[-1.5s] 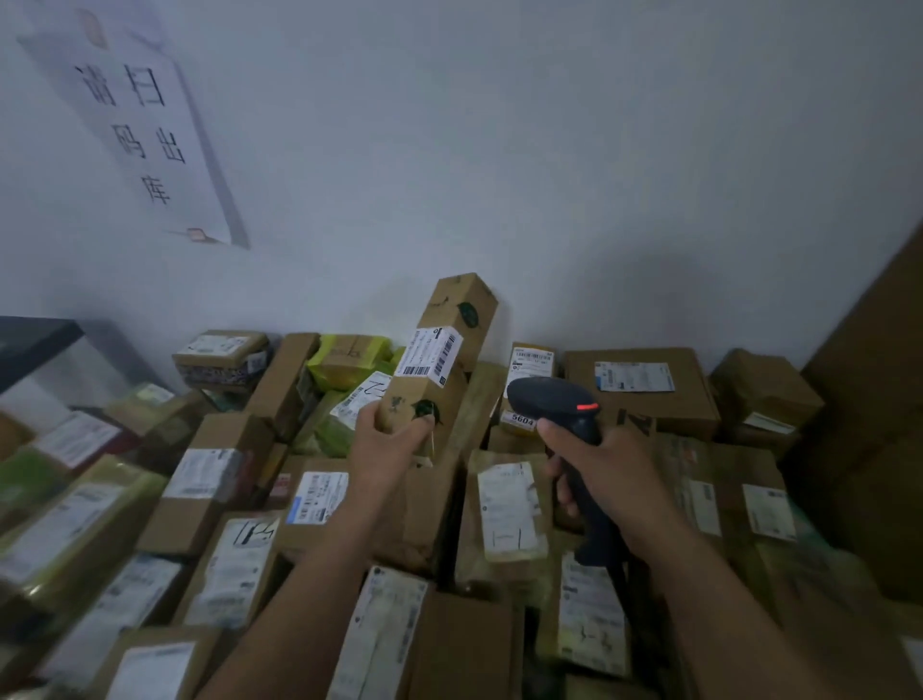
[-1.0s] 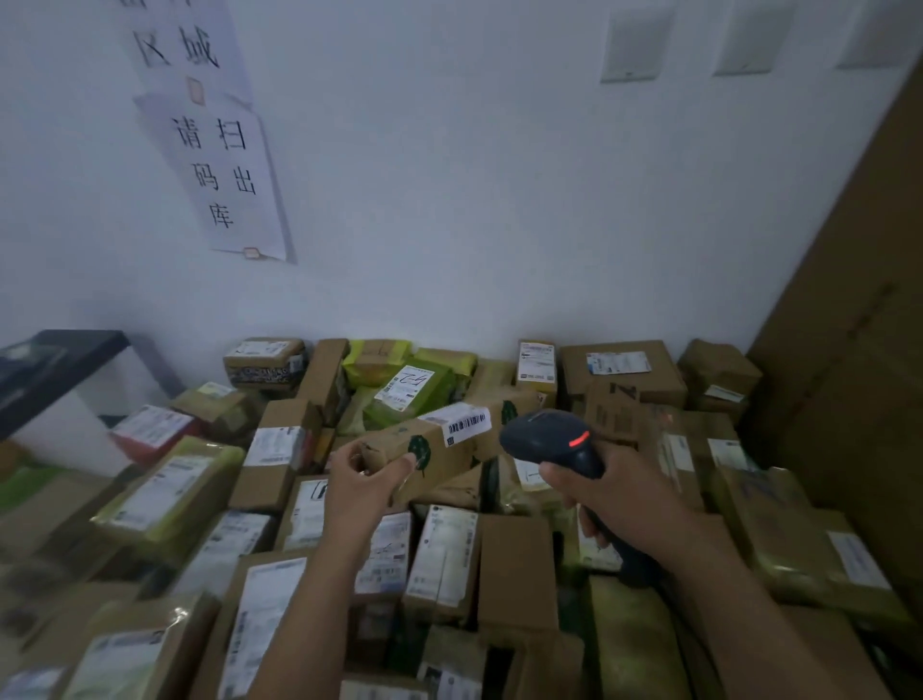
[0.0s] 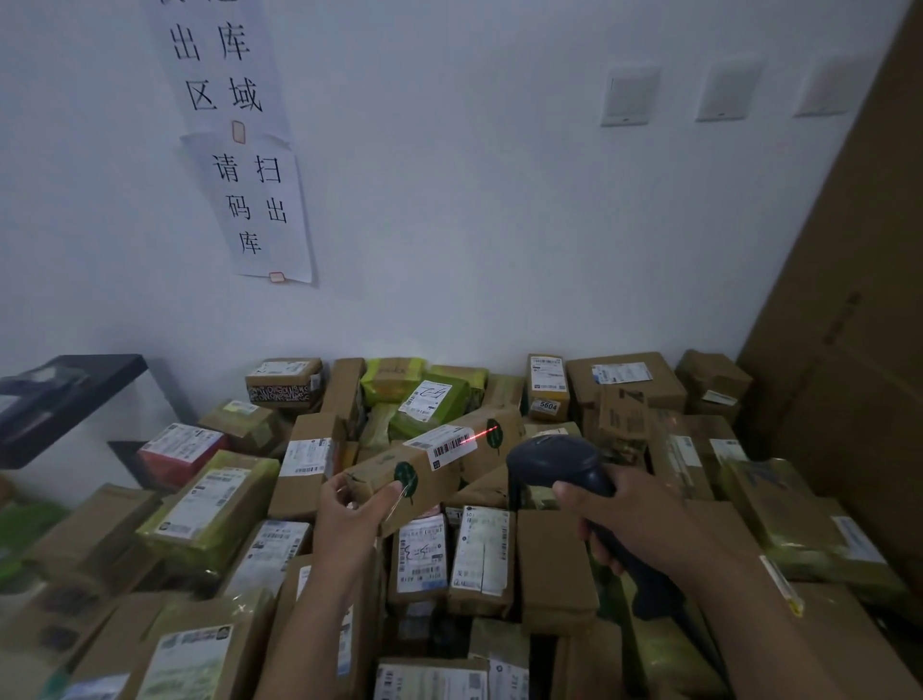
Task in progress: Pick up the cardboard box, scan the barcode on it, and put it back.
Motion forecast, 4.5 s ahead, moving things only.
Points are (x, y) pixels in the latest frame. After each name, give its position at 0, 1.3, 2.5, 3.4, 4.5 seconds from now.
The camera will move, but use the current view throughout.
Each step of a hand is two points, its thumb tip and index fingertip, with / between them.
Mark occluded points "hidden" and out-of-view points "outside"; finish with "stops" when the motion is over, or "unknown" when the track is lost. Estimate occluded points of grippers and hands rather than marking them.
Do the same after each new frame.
black handheld barcode scanner: (577, 485) (562, 416) (563, 384) (602, 367) (604, 334)
long cardboard box with green leaf print: (433, 460) (426, 387) stops
long yellow-taped box marked 4-2: (502, 393) (502, 393) (504, 397) (491, 361) (488, 365)
left hand: (399, 482)/(353, 469) (438, 420)/(394, 409) (516, 436)/(475, 414) (485, 395)/(459, 379) (484, 410)/(456, 382)
right hand: (553, 485)/(573, 519) (546, 402)/(546, 425) (551, 372)/(548, 392) (592, 353)/(586, 381) (594, 318)/(586, 345)

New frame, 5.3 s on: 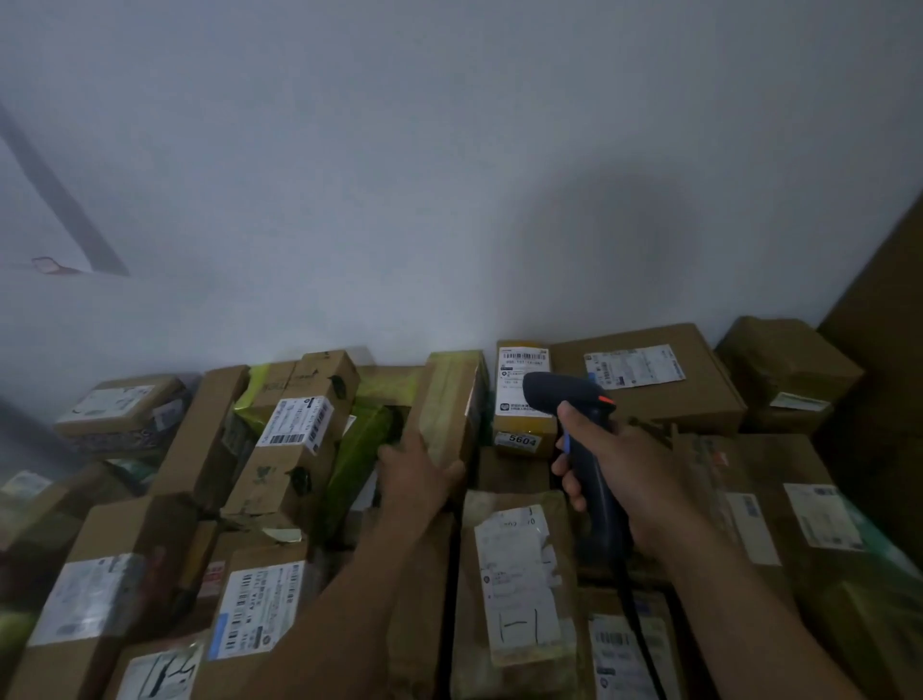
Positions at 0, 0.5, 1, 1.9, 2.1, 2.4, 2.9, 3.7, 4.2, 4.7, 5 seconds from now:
black handheld barcode scanner: (580, 430) (528, 468) (483, 491) (568, 568) (566, 610) (559, 643) outside outside outside outside outside
long cardboard box with green leaf print: (297, 436) (297, 436) (318, 399) (429, 432) stops
long yellow-taped box marked 4-2: (446, 413) (461, 443) stops
brown cardboard box with 1927 sticker: (415, 606) (415, 606) (415, 606) (415, 606) (415, 606) (388, 586) (390, 582) outside outside outside outside
left hand: (459, 460)/(411, 428) (399, 452)/(389, 421) (319, 472)/(273, 436) (450, 560)/(450, 560) (492, 609)/(481, 585) (426, 617)/(382, 567) (422, 636)/(356, 571) outside outside outside outside
right hand: (556, 406)/(551, 443) (497, 450)/(501, 485) (452, 484)/(456, 507) (535, 558)/(542, 579) (531, 597)/(540, 622) (520, 636)/(530, 652) outside outside outside outside outside

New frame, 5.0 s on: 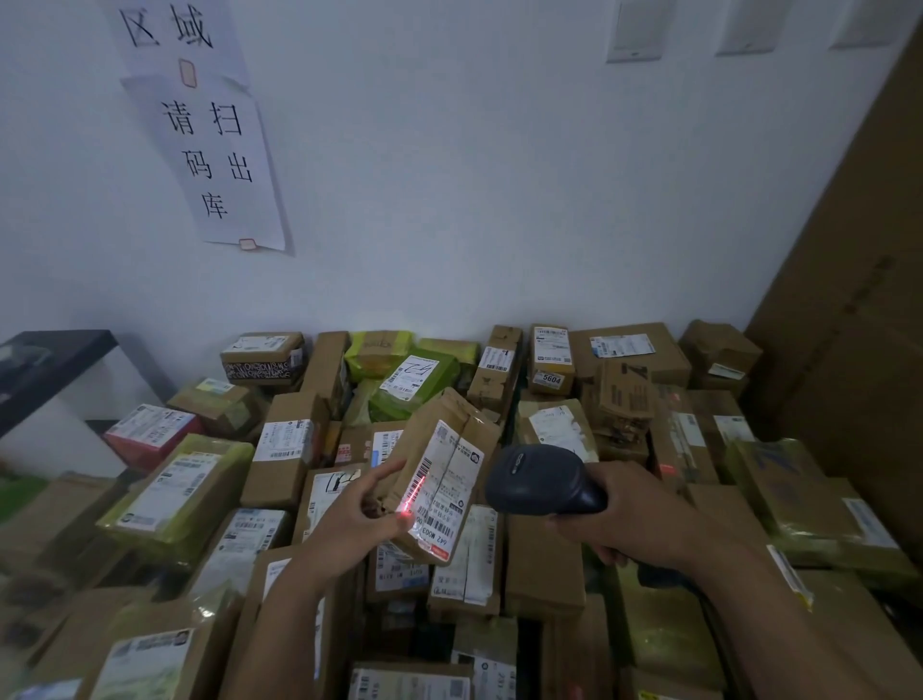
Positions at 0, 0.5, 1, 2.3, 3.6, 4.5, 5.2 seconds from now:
black handheld barcode scanner: (555, 491) (566, 451) (536, 468) (587, 433) (600, 466) (578, 485) (583, 456)
brown cardboard box with 1927 sticker: (437, 475) (383, 447) (377, 427) stops
small narrow cardboard box marked 1-2: hidden (478, 467) (478, 467) (479, 431) (488, 476) (459, 482) (515, 438)
left hand: (415, 515)/(406, 459) (401, 484)/(360, 446) (409, 469)/(367, 423) (490, 449)/(455, 424) (471, 489)/(439, 448) (434, 486)/(403, 459) (517, 452)/(502, 433)
right hand: (549, 522)/(548, 498) (542, 449)/(544, 462) (513, 463)/(520, 485) (571, 432)/(568, 451) (577, 480)/(589, 481) (563, 505)/(568, 502) (561, 451)/(554, 449)

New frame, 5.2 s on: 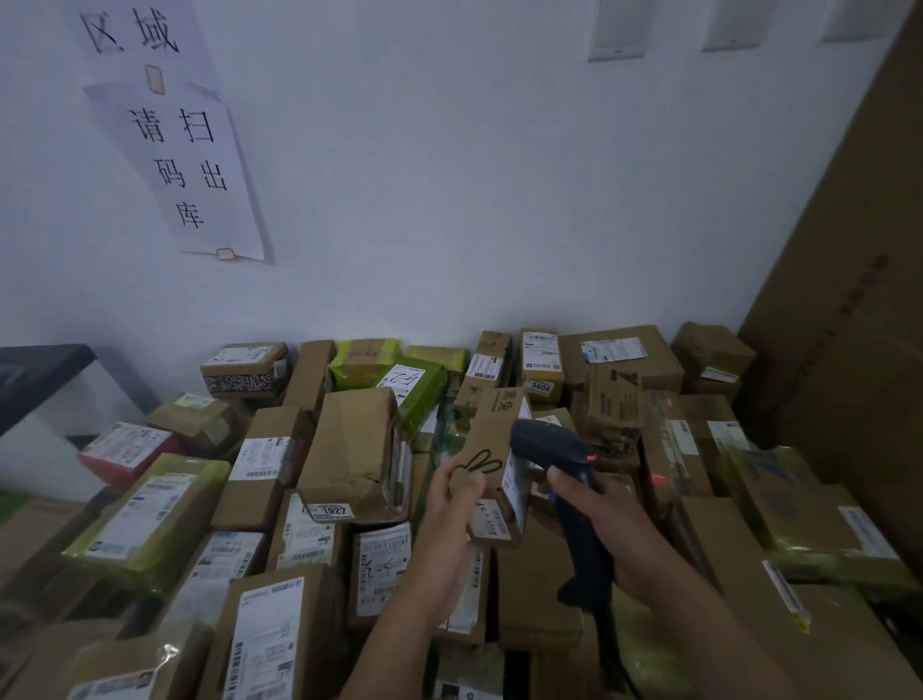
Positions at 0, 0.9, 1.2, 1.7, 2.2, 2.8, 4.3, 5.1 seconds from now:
black handheld barcode scanner: (565, 478) (570, 453) (561, 454) (531, 462) (554, 454) (578, 461) (572, 612) (557, 681)
brown cardboard box with 1927 sticker: (355, 453) (355, 453) (355, 453) (358, 442) (450, 435) (471, 446) (463, 461) (463, 461)
small narrow cardboard box marked 1-2: (492, 462) (469, 468) (473, 472) (468, 463) hidden hidden hidden hidden
small cardboard box covered by a large white label: (466, 595) (466, 595) (466, 595) (466, 595) (466, 595) (466, 595) (473, 587) (348, 611)
left hand: (495, 476)/(481, 454) (487, 498)/(445, 462) (480, 496)/(460, 471) (389, 461)/(324, 442) (470, 464)/(423, 421) (482, 481)/(455, 458) outside/(435, 592) (325, 689)/(283, 639)
right hand: (542, 474)/(536, 469) (549, 452)/(557, 470) (541, 454)/(550, 476) (514, 463)/(522, 484) (536, 456)/(543, 475) (559, 462)/(568, 484) (548, 626)/(527, 592) outside

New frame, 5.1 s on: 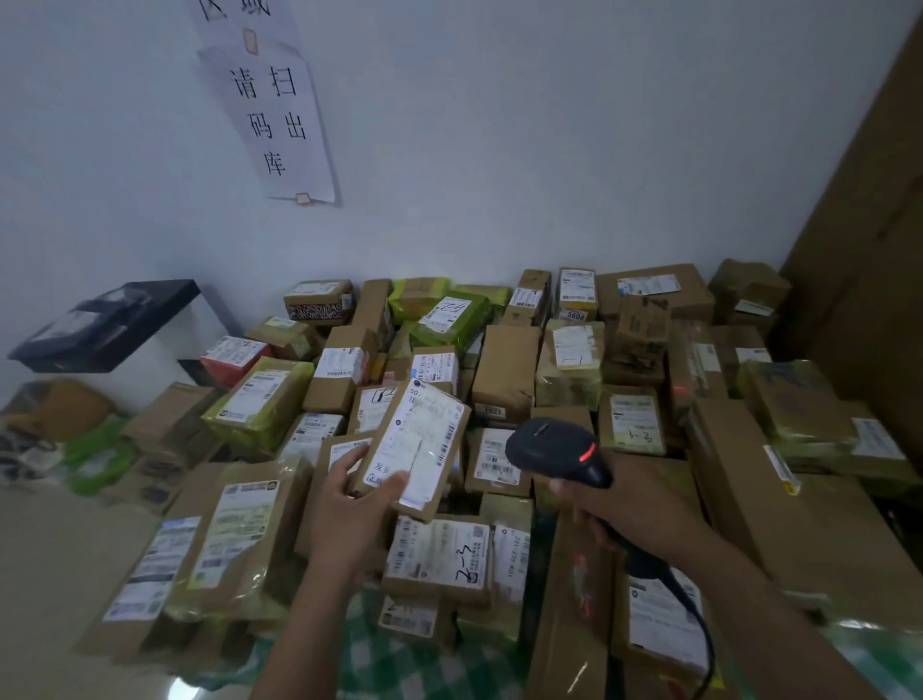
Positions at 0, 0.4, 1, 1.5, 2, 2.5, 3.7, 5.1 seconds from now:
black handheld barcode scanner: (567, 466) (512, 462) (504, 454) (542, 415) (531, 389) (535, 417) (619, 409) (557, 389)
small cardboard box covered by a large white label: (412, 447) (386, 431) (394, 425) (442, 429) (421, 354) (422, 342) stops
plain brown cardboard box: (562, 420) (562, 420) (562, 420) (562, 420) (562, 420) (562, 420) (569, 403) (571, 381)
small squarish cardboard box with barcode label: (496, 459) (496, 459) (496, 459) (496, 459) (496, 459) (496, 459) (496, 459) (502, 387)
left hand: (400, 476)/(371, 445) (368, 452)/(344, 419) (378, 440)/(358, 408) (428, 432)/(422, 424) (409, 364)/(394, 368) (451, 396)/(447, 376) (580, 459)/(545, 392) (501, 409)/(458, 381)
right hand: (552, 484)/(565, 489) (501, 492)/(502, 470) (494, 481)/(495, 461) (522, 422)/(536, 441) (512, 393)/(521, 423) (516, 415)/(519, 430) (601, 403)/(604, 408) (543, 388)/(536, 400)

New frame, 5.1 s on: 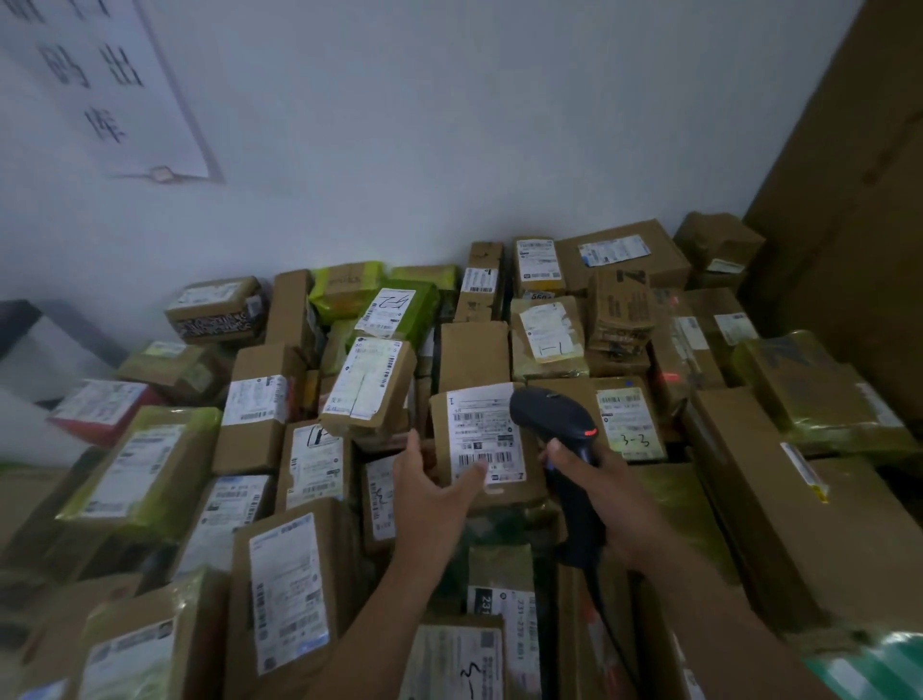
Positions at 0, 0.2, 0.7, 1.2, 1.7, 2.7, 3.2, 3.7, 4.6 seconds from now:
black handheld barcode scanner: (564, 440) (577, 443) (571, 474) (557, 516) (588, 481) (572, 473) (547, 454) (587, 483) (532, 651)
small cardboard box covered by a large white label: (369, 384) (369, 384) (369, 384) (369, 384) (369, 384) (369, 384) (377, 393) (468, 486) (498, 520)
small squarish cardboard box with barcode label: (487, 443) (486, 444) (372, 465) (355, 483) (462, 503) (485, 518) (485, 518) (485, 518) hidden
left hand: (484, 460)/(420, 422) (477, 474)/(432, 414) (402, 491)/(309, 448) (394, 497)/(295, 453) (471, 509)/(414, 455) (451, 453)/(441, 423) (401, 427)/(329, 407) (492, 513)/(409, 477) (428, 670)/(388, 637)
right hand: (549, 448)/(534, 452) (558, 454)/(540, 459) (547, 481)/(556, 503) (543, 537)/(559, 569) (561, 488)/(571, 517) (545, 475)/(553, 496) (520, 457)/(531, 487) (562, 478)/(569, 504) (500, 660)/(498, 676)

